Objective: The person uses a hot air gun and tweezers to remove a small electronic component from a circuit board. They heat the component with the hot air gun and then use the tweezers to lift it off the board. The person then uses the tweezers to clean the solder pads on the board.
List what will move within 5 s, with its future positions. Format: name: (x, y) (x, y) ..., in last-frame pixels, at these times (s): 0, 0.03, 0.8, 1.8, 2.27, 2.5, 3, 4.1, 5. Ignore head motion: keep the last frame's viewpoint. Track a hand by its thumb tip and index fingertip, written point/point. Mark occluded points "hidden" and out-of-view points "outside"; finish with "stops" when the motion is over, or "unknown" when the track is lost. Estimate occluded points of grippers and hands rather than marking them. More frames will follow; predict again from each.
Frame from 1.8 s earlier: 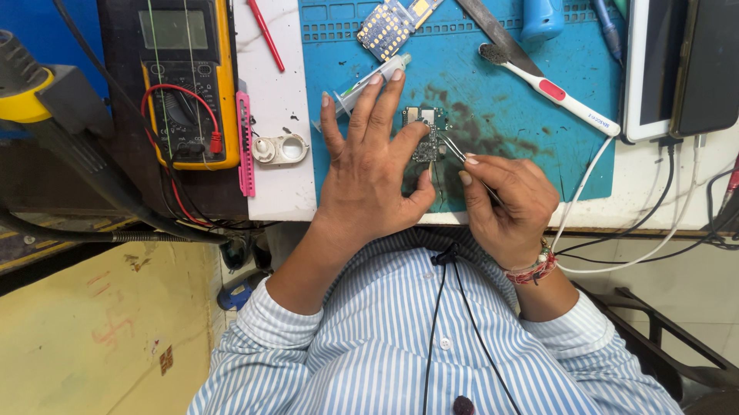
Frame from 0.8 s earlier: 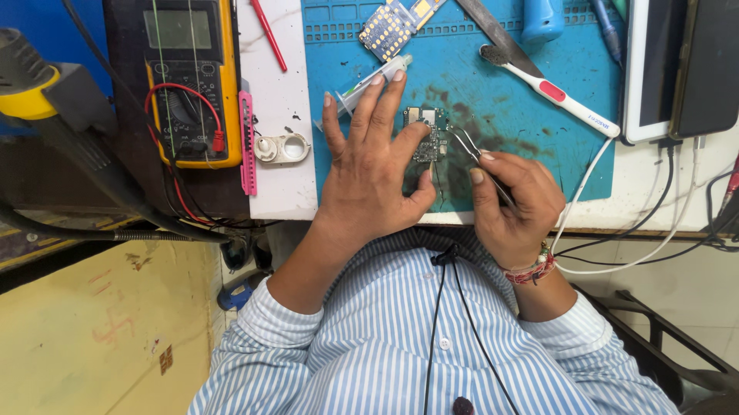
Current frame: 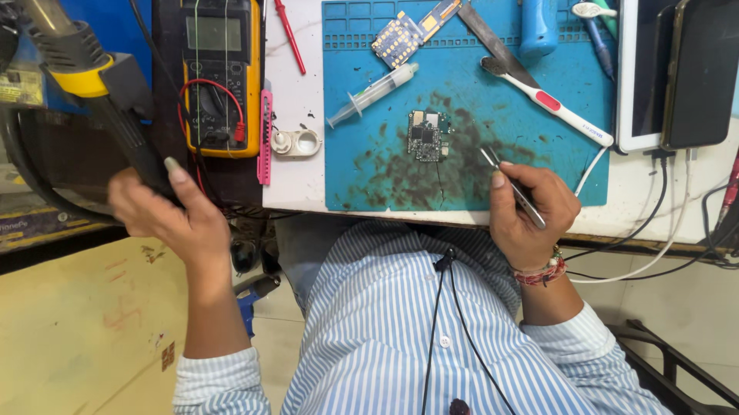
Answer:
black and yellow hot air gun: (88, 83) (83, 85) (415, 130) (313, 178) (345, 184) (340, 187) (342, 188) (345, 198) (346, 199)
curved metal tweezers: (514, 188) (514, 186) (413, 190) (558, 146) (539, 139) stops
left hand: (175, 171)/(140, 170) (174, 169)/(143, 169) (355, 230)/(329, 209) (245, 249)/(243, 215) (283, 184)/(289, 192) (275, 185)/(283, 191) (282, 190)/(288, 196) (291, 210)/(294, 216) (294, 213)/(298, 219)
right hand: (501, 171)/(508, 167) (502, 170)/(509, 164) (395, 200)/(387, 195) (541, 142)/(545, 121) (517, 144)/(526, 125) (516, 142)/(525, 125) (516, 141)/(524, 126) (525, 136)/(533, 122) (517, 140)/(528, 125)

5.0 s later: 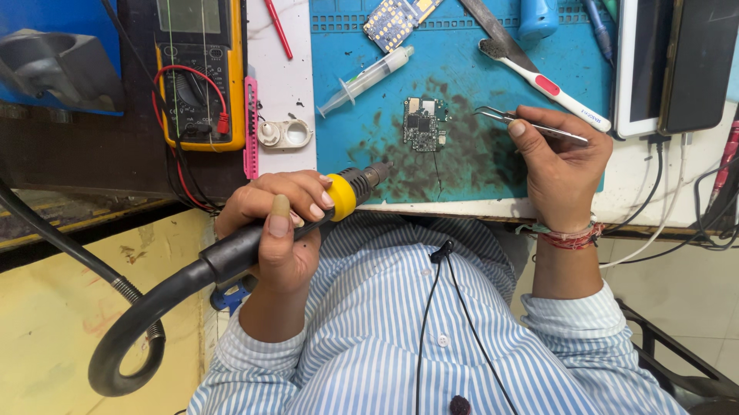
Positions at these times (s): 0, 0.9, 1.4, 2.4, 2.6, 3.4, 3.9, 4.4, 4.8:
black and yellow hot air gun: (339, 198) (339, 198) (340, 198) (340, 197) (343, 193) (384, 92) (378, 92) stops
curved metal tweezers: (533, 127) (535, 127) (536, 128) (534, 130) (536, 132) (509, 133) stops
left hand: (284, 214)/(287, 219) (282, 214)/(286, 222) (282, 214)/(285, 222) (283, 219)/(287, 223) (274, 211)/(275, 207) (337, 24)/(341, 49) (327, 31)/(331, 56) (309, 34)/(325, 68) (309, 34)/(325, 65)
right hand: (514, 126)/(524, 110) (517, 123)/(524, 111) (517, 124)/(524, 113) (516, 131)/(523, 117) (517, 133)/(525, 119) (492, 141)/(496, 124) (494, 137)/(500, 122) (490, 138)/(496, 127) (489, 138)/(494, 125)

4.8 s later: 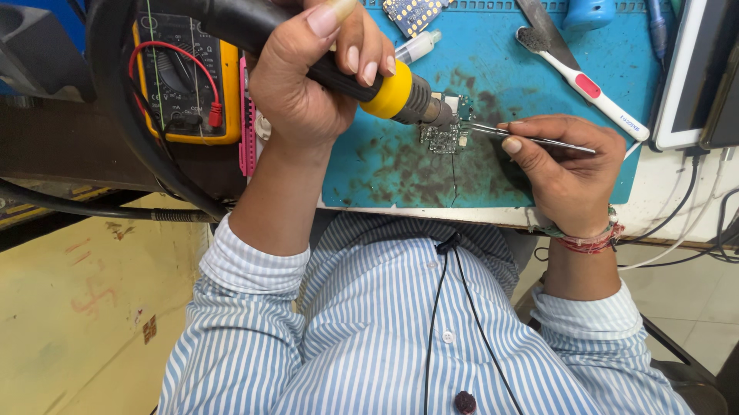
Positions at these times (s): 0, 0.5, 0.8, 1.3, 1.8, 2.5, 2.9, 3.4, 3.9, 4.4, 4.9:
curved metal tweezers: (532, 138) (534, 135) (534, 135) (534, 134) (534, 134) (534, 131) (534, 133) (528, 152) (531, 150) (511, 192) (527, 180)
left hand: (315, 19)/(333, 56) (309, 17)/(333, 63) (302, 16)/(327, 59) (301, 16)/(328, 59) (303, 17)/(330, 56) (299, 17)/(329, 57) (295, 17)/(326, 54) (293, 15)/(325, 49) (292, 14)/(321, 46) (297, 22)/(320, 49) (297, 24)/(320, 51)
right hand: (507, 141)/(515, 127) (512, 138)/(520, 124) (509, 139)/(518, 124) (510, 138)/(518, 123) (510, 136)/(518, 121) (509, 132)/(519, 118) (506, 133)/(518, 123) (500, 144)/(520, 136) (511, 145)/(528, 139) (499, 182)/(514, 182) (512, 174)/(528, 167)

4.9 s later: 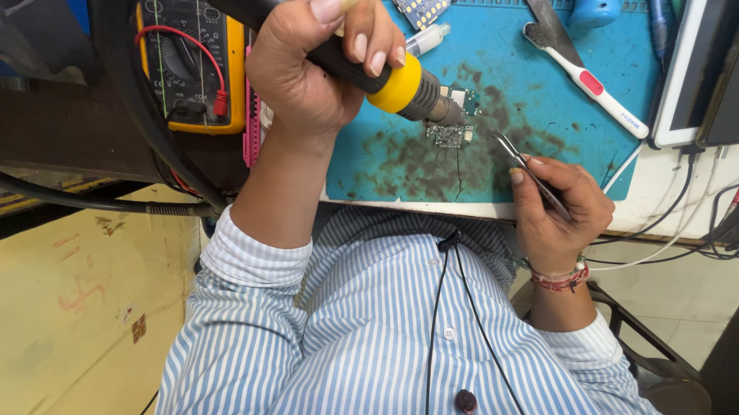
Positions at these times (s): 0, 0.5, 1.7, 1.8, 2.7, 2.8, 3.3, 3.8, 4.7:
curved metal tweezers: (532, 176) (536, 178) (532, 171) (532, 171) (629, 147) (629, 148) (557, 132) (543, 135) (539, 133)
left hand: (317, 5)/(339, 35) (317, 4)/(338, 36) (313, 7)/(339, 34) (315, 8)/(338, 34) (320, 5)/(338, 37) (326, 5)/(340, 36) (334, 3)/(357, 38) outside/(362, 33) outside/(333, 30)
right hand: (518, 171)/(534, 164) (523, 168)/(536, 166) (517, 165)/(530, 159) (517, 165)/(530, 159) (635, 173)/(637, 168) (635, 172)/(637, 166) (544, 136)/(555, 130) (524, 139)/(536, 133) (519, 139)/(530, 130)

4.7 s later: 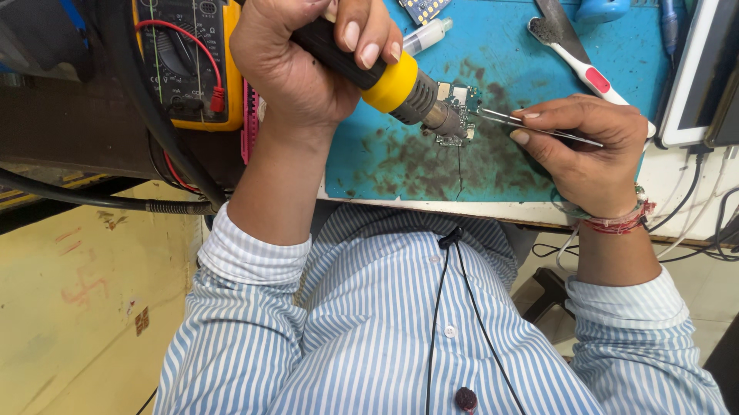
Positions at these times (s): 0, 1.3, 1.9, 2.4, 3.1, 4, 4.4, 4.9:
black and yellow hot air gun: (391, 83) (392, 82) (393, 81) (393, 83) (394, 81) (405, 77) stops
left hand: outside/(326, 26) outside/(326, 23) outside/(328, 24) outside/(330, 23) outside/(328, 29) outside/(353, 25) outside/(354, 28) (336, 1)/(356, 30)

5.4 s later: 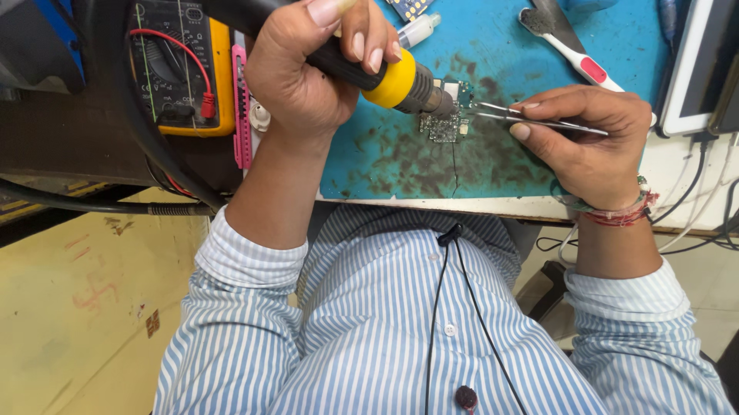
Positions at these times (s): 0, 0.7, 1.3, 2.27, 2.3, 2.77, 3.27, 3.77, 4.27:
black and yellow hot air gun: (391, 78) (442, 62) (433, 61) (431, 66) stops
curved metal tweezers: (539, 120) (524, 152) (510, 155) stops
left hand: (315, 6)/(341, 40) outside/(440, 8) outside outside/(421, 14) outside/(422, 14) outside/(423, 17) stops
right hand: (519, 127)/(531, 115) (511, 149)/(525, 135) (495, 148)/(506, 135) stops

